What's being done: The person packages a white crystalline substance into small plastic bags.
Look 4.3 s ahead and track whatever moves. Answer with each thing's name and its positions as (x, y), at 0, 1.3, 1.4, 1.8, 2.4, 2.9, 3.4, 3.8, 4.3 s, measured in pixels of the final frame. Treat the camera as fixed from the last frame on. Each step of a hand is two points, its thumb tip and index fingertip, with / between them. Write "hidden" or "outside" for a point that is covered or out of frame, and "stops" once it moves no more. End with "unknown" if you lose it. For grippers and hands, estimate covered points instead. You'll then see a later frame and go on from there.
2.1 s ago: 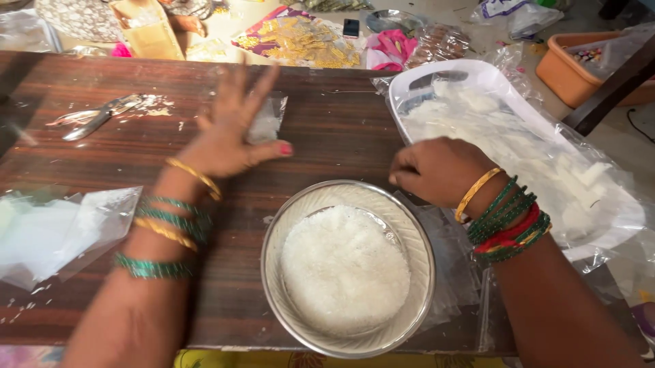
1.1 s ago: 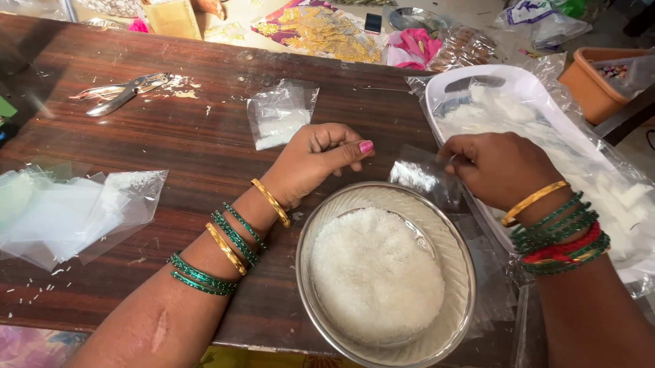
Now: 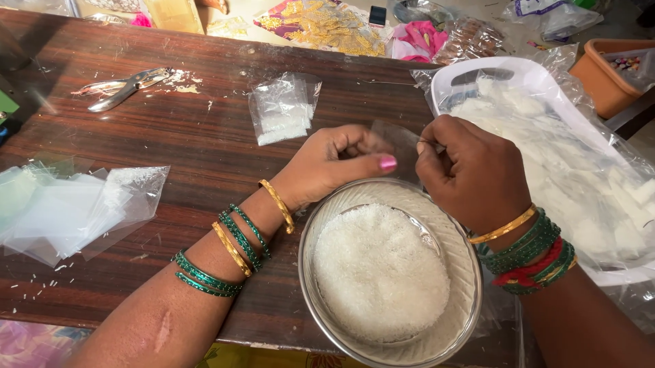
small clear plastic bag: (399, 148) (394, 161) (393, 164) (394, 160) (379, 172) (380, 144) (367, 165) (370, 166) (373, 166)
left hand: (383, 162)/(385, 151) (385, 172)/(354, 162) (389, 173)/(358, 164) (381, 158)/(373, 154) (384, 151)/(377, 148) (394, 169)/(359, 151) (381, 191)/(405, 132) (382, 189)/(402, 142) (374, 192)/(403, 147)
right hand: (423, 146)/(430, 148) (411, 153)/(399, 137) (415, 154)/(403, 142) (412, 172)/(389, 148) (388, 198)/(389, 173) (386, 194)/(381, 157) (398, 200)/(355, 173) (398, 205)/(358, 172) (388, 271)/(391, 245)

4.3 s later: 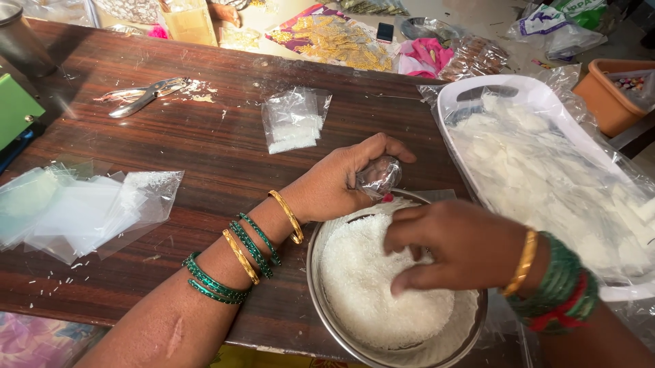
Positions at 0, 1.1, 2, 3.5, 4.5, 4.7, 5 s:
small clear plastic bag: (379, 177) (378, 190) (376, 192) (399, 170) (302, 131) (293, 142) (281, 140)
left hand: (380, 202)/(408, 159) (394, 219)/(416, 167) (391, 232)/(407, 181) (387, 169)/(388, 170) (285, 129)/(288, 120) (271, 140)/(267, 125) (268, 128)/(266, 78)
right hand: (392, 280)/(396, 255) (420, 209)/(404, 201) (407, 201)/(393, 186) (414, 187)/(436, 173) (444, 160)/(450, 161) (454, 189)/(454, 186) (443, 203)/(442, 182)

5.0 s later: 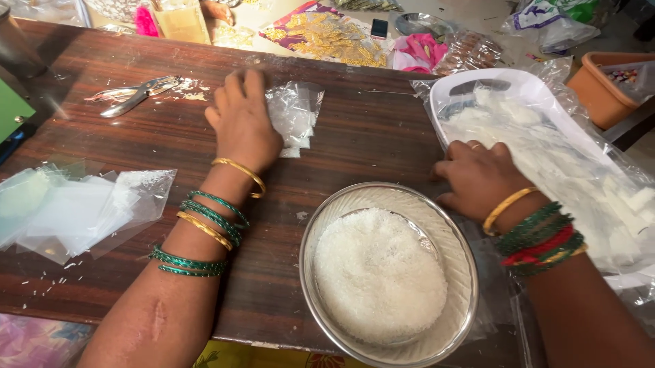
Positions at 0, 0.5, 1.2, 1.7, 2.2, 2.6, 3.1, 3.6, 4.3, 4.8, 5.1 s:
small clear plastic bag: hidden (414, 151) (400, 148) (387, 156) (386, 152) (386, 167) (374, 184) (394, 142) (369, 167) (376, 170) (375, 170)
left hand: (265, 127)/(262, 77) (384, 165)/(377, 123) (374, 153)/(369, 156) (377, 154)/(363, 164) (372, 145)/(366, 148) (387, 182)/(361, 171) (387, 164)/(375, 160) (392, 179)/(379, 159) (376, 186)/(397, 147) (374, 187)/(404, 147) (374, 189)/(404, 149)
right hand: (440, 201)/(439, 180) (425, 155)/(437, 156) (417, 161)/(417, 161) (396, 171)/(410, 183) (404, 160)/(413, 167) (402, 177)/(397, 164) (391, 203)/(391, 188) (388, 197)/(386, 165) (400, 209)/(370, 188) (379, 283)/(372, 252) (379, 321)/(354, 289)

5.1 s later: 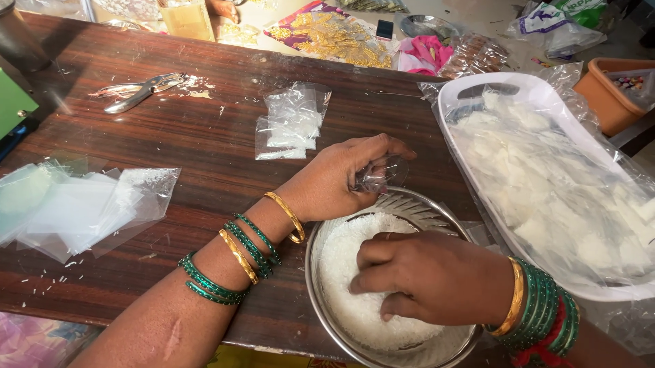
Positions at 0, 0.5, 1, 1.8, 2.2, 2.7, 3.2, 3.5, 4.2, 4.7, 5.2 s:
small clear plastic bag: (380, 174) (382, 175) (382, 177) (381, 178) (381, 176) (383, 178) (381, 174) (388, 191) stops
left hand: (378, 193)/(410, 153) (379, 194)/(411, 155) (379, 196)/(411, 158) (379, 198)/(408, 158) (379, 196)/(407, 157) (378, 195)/(409, 158) (376, 195)/(408, 156) (386, 219)/(416, 175) (389, 232)/(421, 169) (388, 236)/(420, 172) (386, 231)/(420, 168)
right hand: (383, 327)/(357, 295) (388, 298)/(378, 293) (388, 306)/(374, 273) (387, 255)/(370, 228) (399, 264)/(372, 266) (392, 276)/(377, 255) (386, 282)/(375, 276) (415, 255)/(406, 250) (430, 215)/(414, 203) (414, 203)/(405, 185) (423, 195)/(406, 179)

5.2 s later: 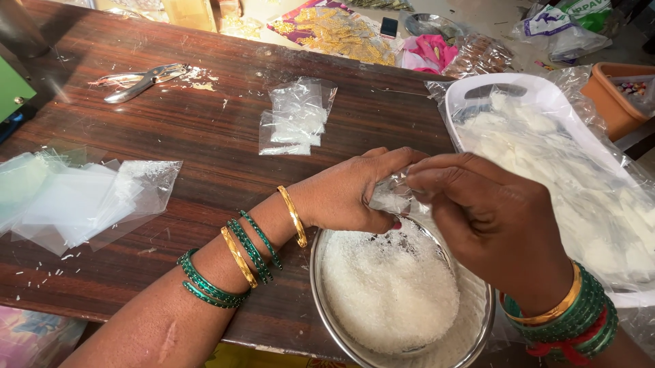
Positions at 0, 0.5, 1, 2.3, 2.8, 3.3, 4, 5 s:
small clear plastic bag: (396, 195) (396, 184) (404, 188) (419, 145) (417, 139) (414, 129) (307, 167) (281, 166)
left hand: (394, 231)/(430, 167) (401, 214)/(430, 161) (408, 169)/(429, 159) (394, 131)/(413, 91) (399, 152)/(391, 157) (390, 140)/(383, 157) (298, 161)/(299, 161) (400, 182)/(396, 140)
right hand: (434, 195)/(418, 178) (424, 206)/(415, 192) (422, 208)/(417, 193) (429, 163)/(437, 159) (443, 149)/(440, 158) (439, 161)/(430, 172) (467, 207)/(462, 200) (448, 161)/(447, 152)

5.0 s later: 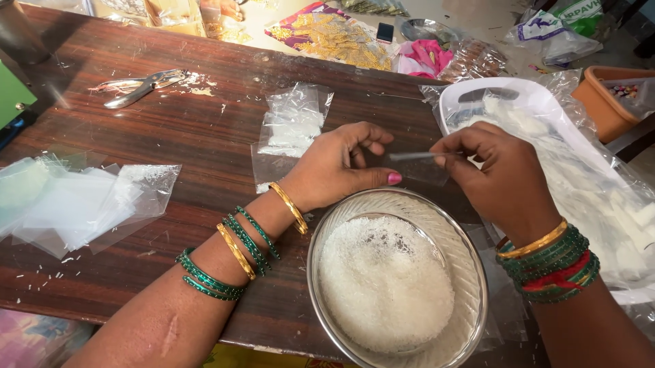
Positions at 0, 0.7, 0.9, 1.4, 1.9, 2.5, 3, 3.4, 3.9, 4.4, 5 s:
small clear plastic bag: (420, 166) (395, 160) (387, 158) (389, 177) (395, 169) (383, 179) (390, 176) (390, 176) (390, 173) (386, 180) (388, 185)
left hand: (392, 182)/(388, 141) (382, 149)/(370, 154) (378, 143)/(357, 150) (394, 171)/(373, 171) (400, 164)/(388, 163) (380, 200)/(406, 152) (377, 198)/(409, 148) (376, 196)/(409, 152) (384, 197)/(409, 149) (392, 209)/(417, 153) (393, 217)/(409, 163)
right hand: (439, 161)/(437, 152) (423, 165)/(420, 160) (422, 172)/(405, 137) (411, 183)/(401, 170) (393, 206)/(399, 188) (393, 218)/(368, 182) (422, 226)/(429, 229) (393, 303)/(381, 258) (401, 256)/(389, 248) (424, 185)/(412, 168) (419, 184)/(410, 163)

